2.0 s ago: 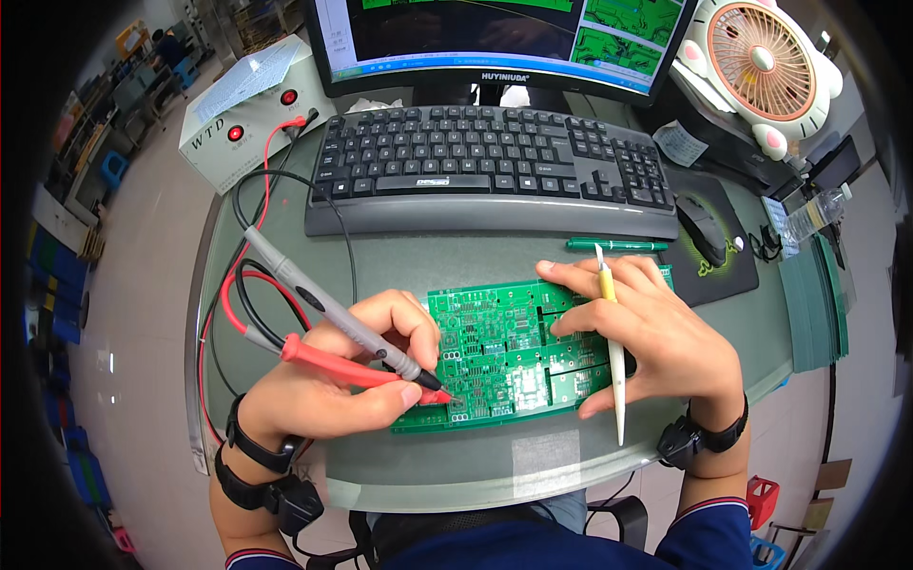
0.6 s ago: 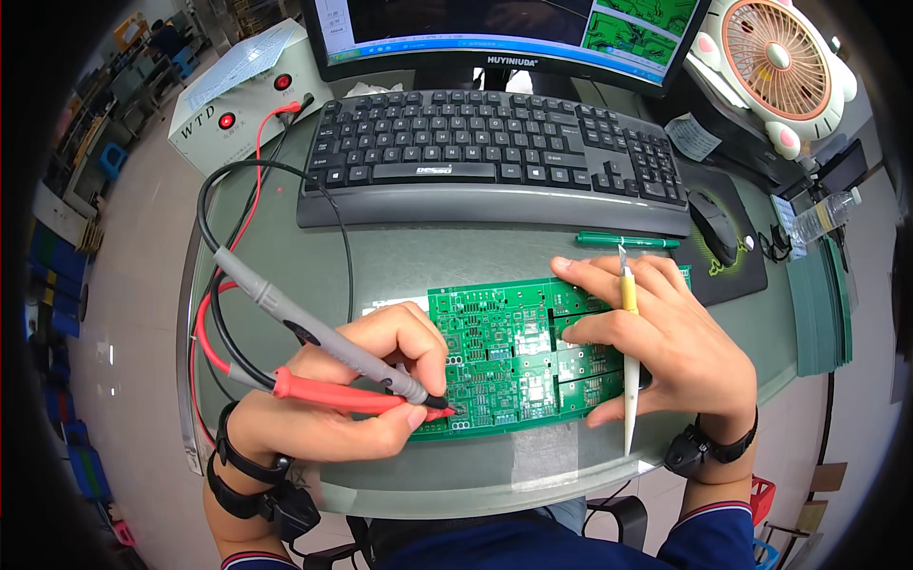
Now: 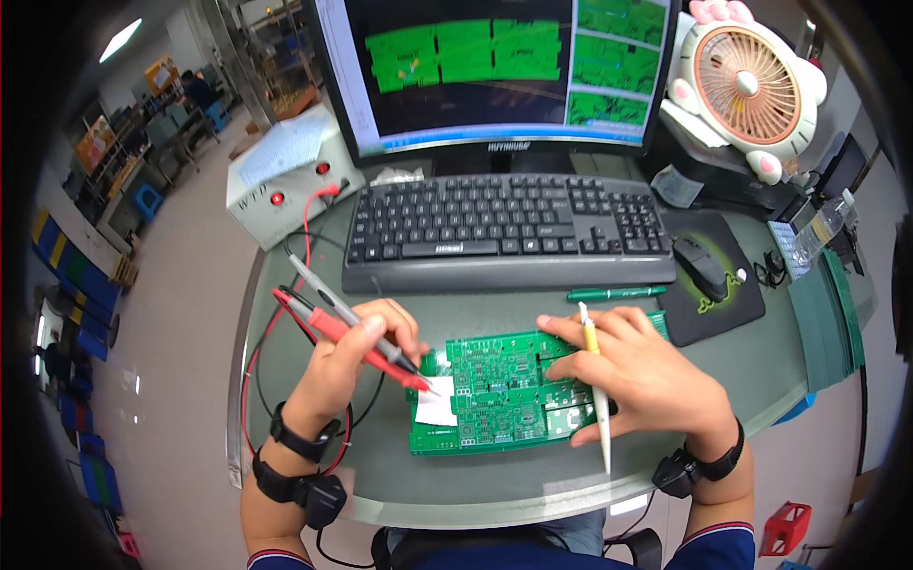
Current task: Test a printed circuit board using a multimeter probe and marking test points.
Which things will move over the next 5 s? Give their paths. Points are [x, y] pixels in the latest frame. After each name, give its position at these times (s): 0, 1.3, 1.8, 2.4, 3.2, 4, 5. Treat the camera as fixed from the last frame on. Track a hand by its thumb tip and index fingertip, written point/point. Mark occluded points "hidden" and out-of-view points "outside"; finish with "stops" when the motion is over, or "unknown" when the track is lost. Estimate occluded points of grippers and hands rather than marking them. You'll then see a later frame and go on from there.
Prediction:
red test probe: [357, 346] [379, 360] [421, 369] [464, 401] [463, 408] [462, 408] [418, 315]
gray test probe: [352, 319] [380, 305] [419, 321] [454, 371] [451, 378] [449, 379] [395, 277]
white and yellow craft knife: [598, 385] [745, 298] [648, 375] [627, 382] [636, 368] [681, 333] [585, 411]
green circuit board with paper tag: [528, 385] [499, 357] [511, 391] [511, 391] [511, 391] [511, 391] [483, 395]
left hand: [378, 317]/[410, 353] [401, 322]/[408, 368] [448, 330]/[465, 375] [507, 424]/[524, 408] [503, 427]/[523, 409] [501, 429]/[518, 410] [415, 275]/[445, 298]
right hand: [582, 438]/[563, 373] [743, 285]/[681, 232] [610, 428]/[587, 359] [589, 408]/[592, 385] [605, 371]/[600, 357] [664, 310]/[656, 302] [561, 451]/[552, 382]

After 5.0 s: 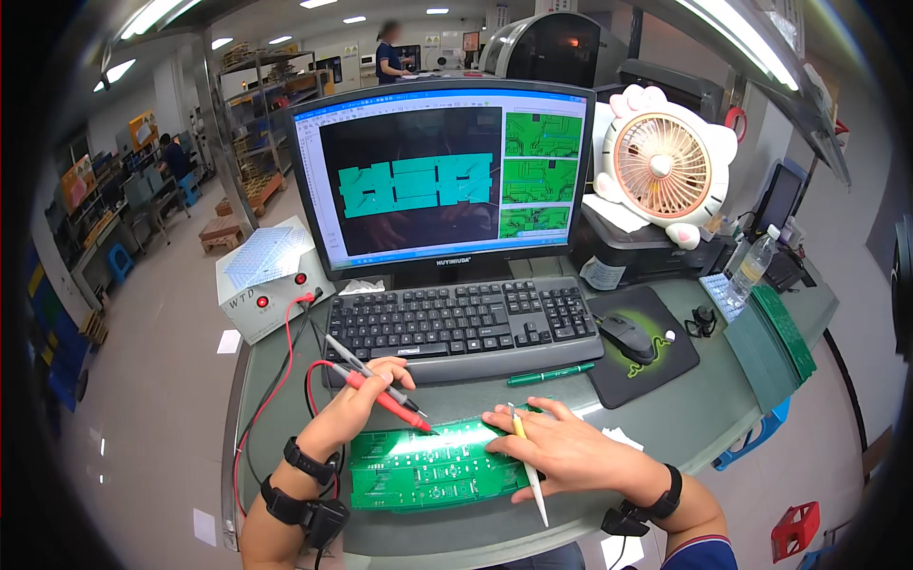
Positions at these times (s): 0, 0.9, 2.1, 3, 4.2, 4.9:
red test probe: [388, 402] [438, 431] [381, 432] [384, 453] [390, 447] [374, 449]
gray test probe: [368, 373] [424, 396] [362, 399] [371, 417] [388, 407] [518, 420]
white and yellow craft knife: [529, 466] [596, 445] [643, 344] [644, 350] [567, 417] [546, 435]
green circuit board with paper tag: [445, 462] [483, 333] [496, 459] stops
left hand: [384, 372]/[408, 389] [427, 385]/[484, 384] [392, 413]/[404, 422] [415, 469]/[410, 453] [426, 464]/[416, 450] [404, 464]/[398, 459]
right hand: [515, 500]/[499, 446] [543, 409]/[533, 390] [626, 346]/[631, 313] [632, 351]/[631, 324] [515, 391]/[507, 381] [482, 439]/[496, 438]

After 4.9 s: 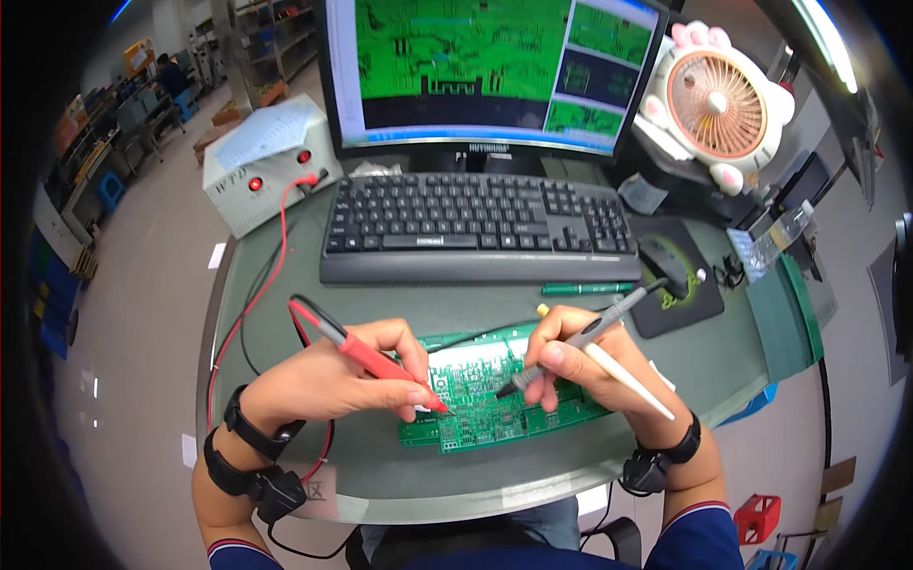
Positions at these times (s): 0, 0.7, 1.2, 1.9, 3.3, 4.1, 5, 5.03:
red test probe: [388, 370] [391, 378] [392, 387] [410, 385] [416, 372] [416, 380] [422, 370] [416, 366]
gray test probe: [573, 342] [585, 385] [577, 390] [579, 390] [575, 384] [575, 404] [439, 322] [433, 318]
white and yellow craft knife: [606, 363] [587, 399] [579, 401] [578, 402] [576, 407] [571, 413] [510, 365] [527, 362]
left hand: [428, 391]/[416, 385] [437, 398]/[423, 368] [437, 411]/[425, 378] [454, 406]/[433, 374] [458, 395]/[433, 373] [464, 404]/[434, 379] [457, 386]/[467, 343] [456, 384]/[462, 346]
right hand: [530, 362]/[543, 362] [523, 402]/[547, 398] [519, 409]/[538, 401] [517, 406]/[542, 402] [515, 403]/[537, 399] [507, 426]/[533, 417] [467, 343]/[480, 324] [482, 328]/[494, 316]

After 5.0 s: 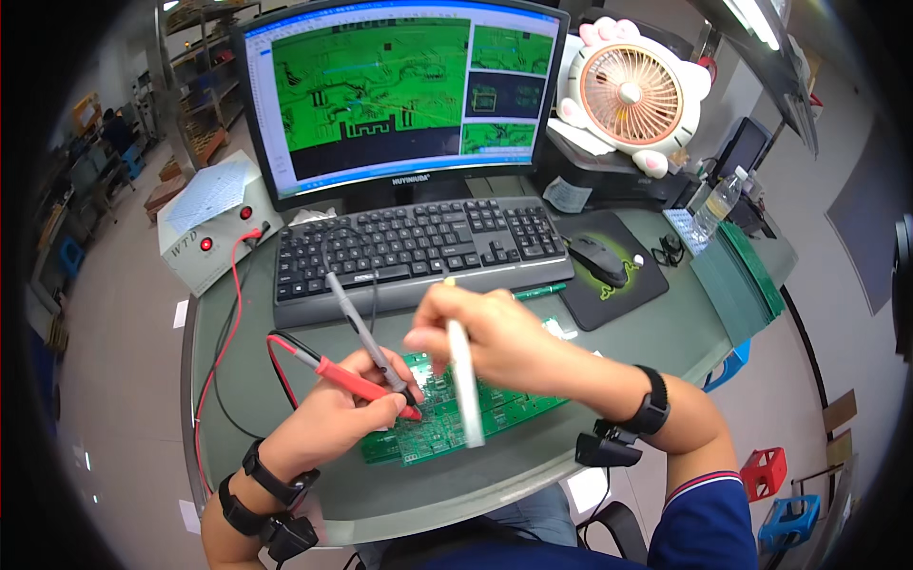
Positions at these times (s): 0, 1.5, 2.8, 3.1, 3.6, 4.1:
red test probe: [364, 389] [319, 433] [267, 374] [388, 432] [356, 398] [366, 405]
gray test probe: [371, 343] [311, 376] [243, 342] [362, 395] [364, 361] [379, 366]
white and yellow craft knife: [462, 370] [564, 355] [610, 354] [577, 368] [598, 429] [577, 400]
green circuit board with paper tag: [481, 399] [481, 399] [494, 290] [462, 311] [429, 429] [429, 429]
black marker pen: hidden [495, 320] [603, 354] [576, 331] [577, 401] [560, 374]
black marker cap: hidden [377, 406] hidden hidden [391, 364] [403, 370]
left hand: [401, 400]/[403, 365] [349, 420]/[374, 466] [257, 328]/[303, 357] [385, 390]/[443, 389] [390, 391]/[380, 413] [399, 405]/[379, 423]
right hand: [414, 346]/[426, 333] [466, 324]/[487, 324] [575, 335]/[570, 310] [518, 315]/[503, 314] [549, 404]/[555, 399] [524, 382]/[539, 376]

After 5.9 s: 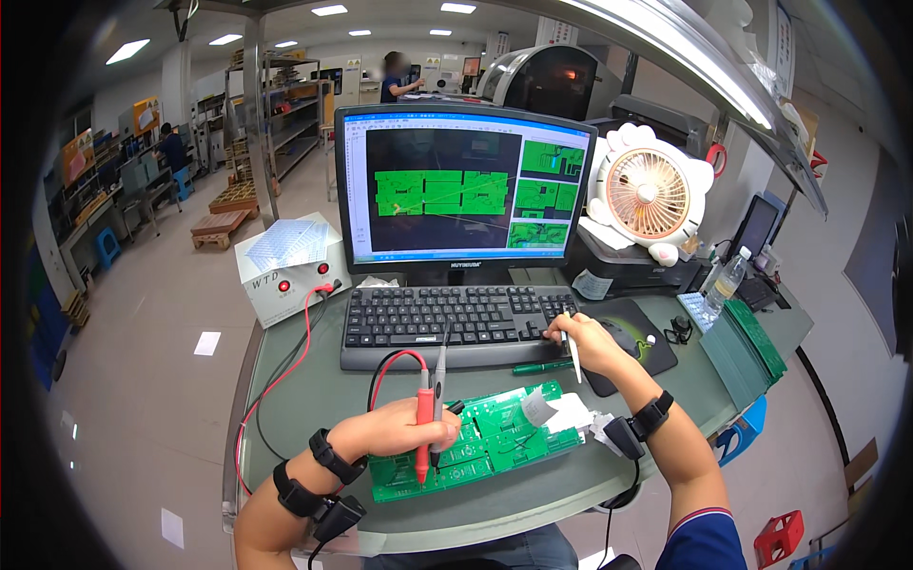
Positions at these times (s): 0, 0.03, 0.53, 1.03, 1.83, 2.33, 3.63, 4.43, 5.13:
red test probe: [424, 432] [424, 432] [405, 435] [406, 439] [415, 440] [419, 443] [417, 439] [404, 415] [346, 353]
gray test probe: [438, 399] [439, 400] [423, 402] [423, 404] [432, 414] [435, 417] [432, 412] [416, 385] [345, 338]
white and yellow craft knife: [573, 349] [574, 350] [610, 356] [534, 405] [652, 408] [587, 462] [568, 393] [633, 441] [724, 354]
green circuit board with paper tag: [478, 445] [478, 445] [478, 445] [478, 445] [478, 445] [478, 445] [478, 445] [478, 445] [677, 307]
black marker pen: [565, 328] [566, 328] [560, 335] [510, 371] [569, 383] [575, 390] stops
left hand: [450, 435]/[430, 446] [450, 435]/[431, 447] [438, 440]/[417, 451] [441, 439]/[424, 458] [448, 438]/[462, 472] [453, 440]/[461, 472] [453, 436]/[464, 467] [431, 400]/[453, 439] [351, 321]/[359, 344]
right hand: [559, 336]/[556, 332] [560, 336]/[557, 333] [550, 319]/[550, 333] [474, 392]/[482, 387] [603, 398]/[572, 395] [547, 462]/[556, 454] [550, 401]/[531, 380] [597, 468]/[594, 431] [697, 371]/[714, 336]

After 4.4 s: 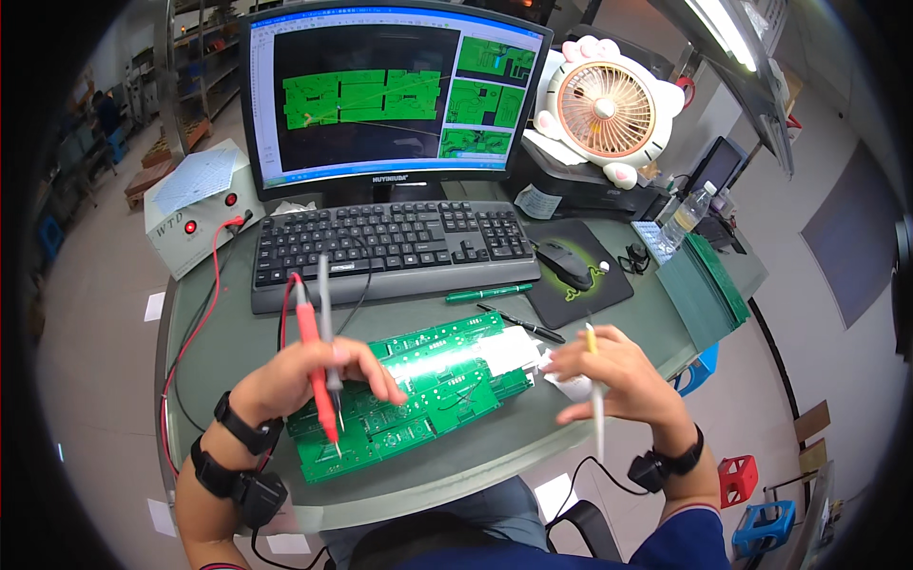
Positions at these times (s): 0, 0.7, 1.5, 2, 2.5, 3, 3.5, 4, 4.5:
red test probe: [317, 370] [254, 296] [358, 353] [371, 363] stops
gray test probe: [328, 331] [251, 278] [337, 322] [351, 333] stops
white and yellow craft knife: [596, 390] [696, 294] [656, 265] [557, 249] [537, 259] [529, 228] [532, 238] [532, 224] [459, 234]
green circuit board with paper tag: [414, 405] [644, 235] [721, 283] stops
left hand: [346, 349]/[379, 395] [257, 256]/[268, 283] [391, 353]/[392, 350] [403, 367]/[402, 359] stops
right hand: [555, 421]/[550, 376] [665, 310]/[686, 273] [634, 262]/[647, 224] [525, 237]/[524, 236] [515, 246]/[516, 247] [515, 216]/[516, 215] [518, 229]/[519, 228] [519, 217]/[523, 200] [443, 222]/[442, 218]

